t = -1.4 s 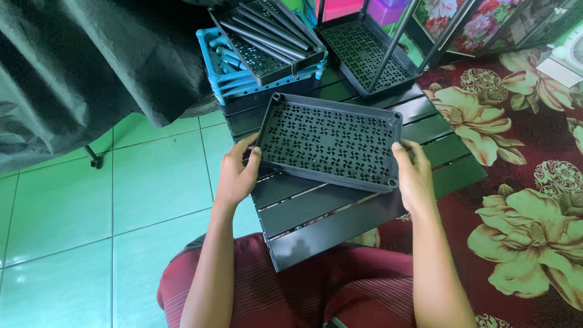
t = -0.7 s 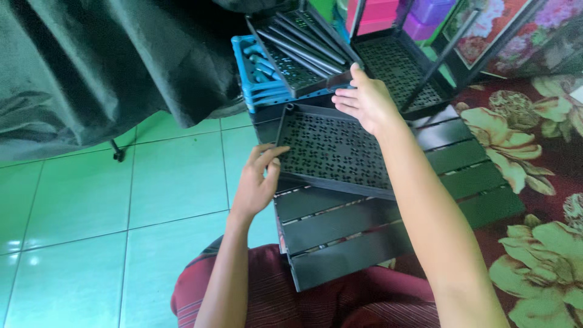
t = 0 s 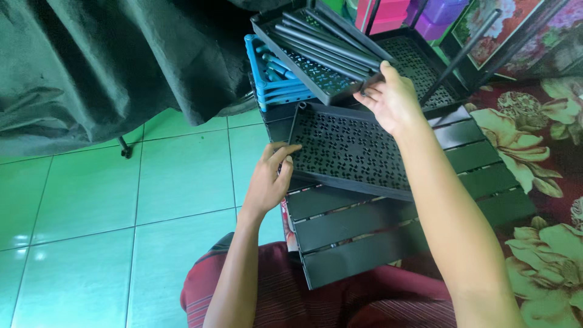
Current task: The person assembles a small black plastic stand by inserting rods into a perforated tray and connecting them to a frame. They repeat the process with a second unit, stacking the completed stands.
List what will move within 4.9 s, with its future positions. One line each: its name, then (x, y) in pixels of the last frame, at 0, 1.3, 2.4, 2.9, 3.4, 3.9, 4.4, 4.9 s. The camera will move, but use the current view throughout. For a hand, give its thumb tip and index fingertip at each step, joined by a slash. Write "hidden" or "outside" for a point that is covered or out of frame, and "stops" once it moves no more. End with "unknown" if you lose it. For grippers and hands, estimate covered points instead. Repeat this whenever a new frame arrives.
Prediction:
empty black perforated tray: (353, 151) (358, 191) (361, 194) (363, 197) (362, 198) (363, 192) (328, 80) (322, 49)
black tray filled with rods: (321, 49) (369, 148) (369, 151) (369, 151) (366, 150) (363, 141) (322, 26) (318, 13)
left hand: (288, 160)/(297, 147) (283, 147)/(282, 152) (299, 154)/(293, 143) (293, 152)/(291, 142) (288, 152)/(280, 144) (286, 156)/(280, 149) (242, 53)/(250, 63) (253, 31)/(250, 43)
right hand: (385, 63)/(371, 75) (444, 125)/(433, 138) (444, 167)/(441, 146) (445, 170)/(439, 151) (450, 168)/(434, 162) (445, 163)/(431, 155) (418, 27)/(397, 23) (395, 12)/(382, 12)

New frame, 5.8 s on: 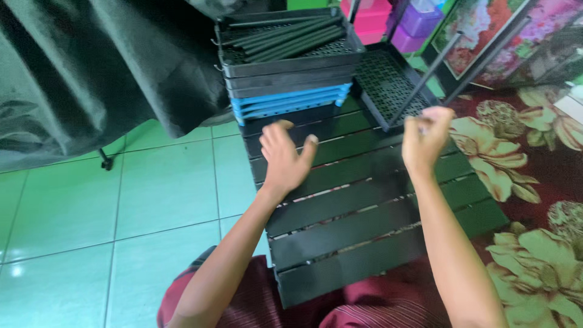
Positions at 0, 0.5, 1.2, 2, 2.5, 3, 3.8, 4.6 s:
black perforated tray with legs: (390, 84) (422, 111) (413, 149) (381, 151) (367, 131) (330, 122) (376, 123) (416, 83)
black plastic rod: (425, 80) (443, 89) (374, 129) (350, 130) (390, 49) (453, 152) (476, 120) (503, 96)
black plastic rod: (353, 13) (387, 39) (419, 39) (380, 42) (399, 46) (434, 13) (467, 22) (525, 12)
left hand: (312, 142)/(287, 127) (332, 158)/(312, 136) (343, 190)/(338, 154) (324, 193)/(313, 158) (326, 126)/(321, 94) (332, 26)/(332, 52) (373, 108)/(379, 83) (394, 69)/(412, 62)
right hand: (406, 116)/(418, 114) (390, 149)/(403, 144) (351, 180)/(352, 180) (341, 187)/(344, 186) (337, 150)/(345, 144) (501, 127)/(515, 115) (520, 89)/(523, 125) (502, 91)/(506, 130)

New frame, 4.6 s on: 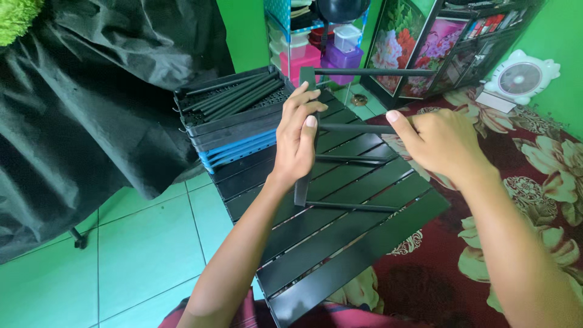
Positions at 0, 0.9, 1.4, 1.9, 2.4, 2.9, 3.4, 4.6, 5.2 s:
black plastic rod: (373, 128) (368, 118) (372, 114) (371, 115) (371, 115) (370, 120) (373, 120) (374, 120) (379, 121)
left hand: (311, 118)/(323, 109) (305, 106)/(317, 95) (305, 106)/(317, 94) (300, 109)/(313, 97) (295, 107)/(308, 96) (301, 111)/(314, 98) (305, 114)/(318, 100) stops
right hand: (391, 116)/(410, 141) (377, 127)/(394, 132) (385, 112)/(423, 136) (376, 122)/(420, 127) (415, 98)/(420, 135) (402, 104)/(430, 134) (386, 127)/(424, 126) (426, 111)/(419, 135) (431, 107)/(423, 135)

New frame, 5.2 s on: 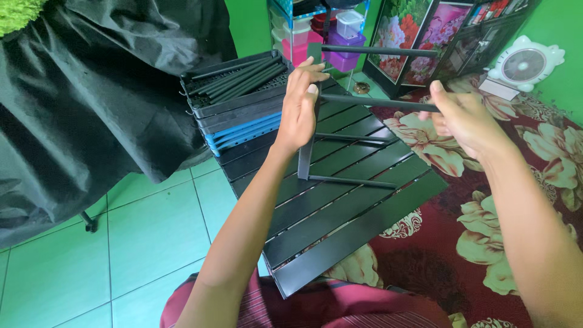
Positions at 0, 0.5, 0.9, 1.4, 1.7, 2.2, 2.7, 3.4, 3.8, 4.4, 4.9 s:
right hand: (434, 88)/(426, 116) (425, 93)/(429, 117) (439, 87)/(433, 108) (436, 89)/(433, 100) (440, 81)/(431, 97) (437, 87)/(435, 95) (443, 87)/(435, 84) (442, 93)/(438, 95) (442, 100)/(441, 101) (430, 101)/(433, 117) (424, 113)/(428, 111)

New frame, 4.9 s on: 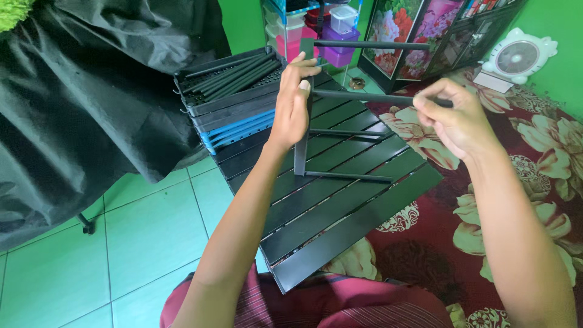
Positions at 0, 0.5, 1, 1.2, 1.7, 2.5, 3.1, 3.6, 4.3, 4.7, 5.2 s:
black perforated tray with legs: (303, 109) (305, 108) (308, 108) (309, 108) (306, 103) (306, 103) (306, 103) (306, 103) (292, 123) (292, 127) (295, 128)
black plastic rod: (381, 98) (378, 102) (389, 97) (399, 85) (318, 139) (202, 84) (250, 79) hidden hidden hidden hidden
black plastic rod: (372, 45) (376, 46) (381, 46) (379, 44) (379, 46) (379, 46) (379, 46) (379, 46) (372, 66) (359, 68) (365, 68)
left hand: (303, 86)/(317, 69) (303, 81)/(320, 69) (309, 84)/(322, 66) (310, 81)/(323, 64) (243, 146)/(258, 124) (160, 107)/(162, 103) (215, 84)/(209, 69) (298, 36)/(294, 22) (296, 68)/(308, 62) (294, 68)/(306, 78) (299, 67)/(308, 78)
right hand: (421, 104)/(425, 102) (417, 96)/(412, 109) (430, 101)/(430, 100) (451, 96)/(448, 96) (372, 136)/(364, 137) (283, 158)/(278, 157) (295, 168)/(289, 167) (399, 102)/(389, 109) (416, 57)/(420, 57) (392, 51)/(421, 88) (379, 75)/(419, 78)

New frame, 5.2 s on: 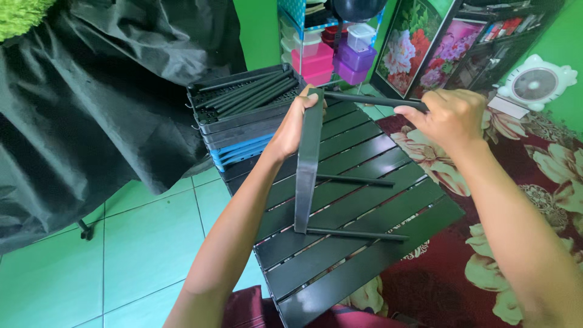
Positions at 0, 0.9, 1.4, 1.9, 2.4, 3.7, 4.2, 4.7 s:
left hand: (314, 96)/(322, 107) (313, 97)/(318, 100) stops
right hand: (394, 108)/(436, 113) (390, 112)/(421, 118) (426, 99)/(435, 124) (437, 93)/(430, 109) (431, 95)/(420, 110) (430, 93)/(423, 102) (432, 99)/(427, 98) (432, 102)/(428, 103)

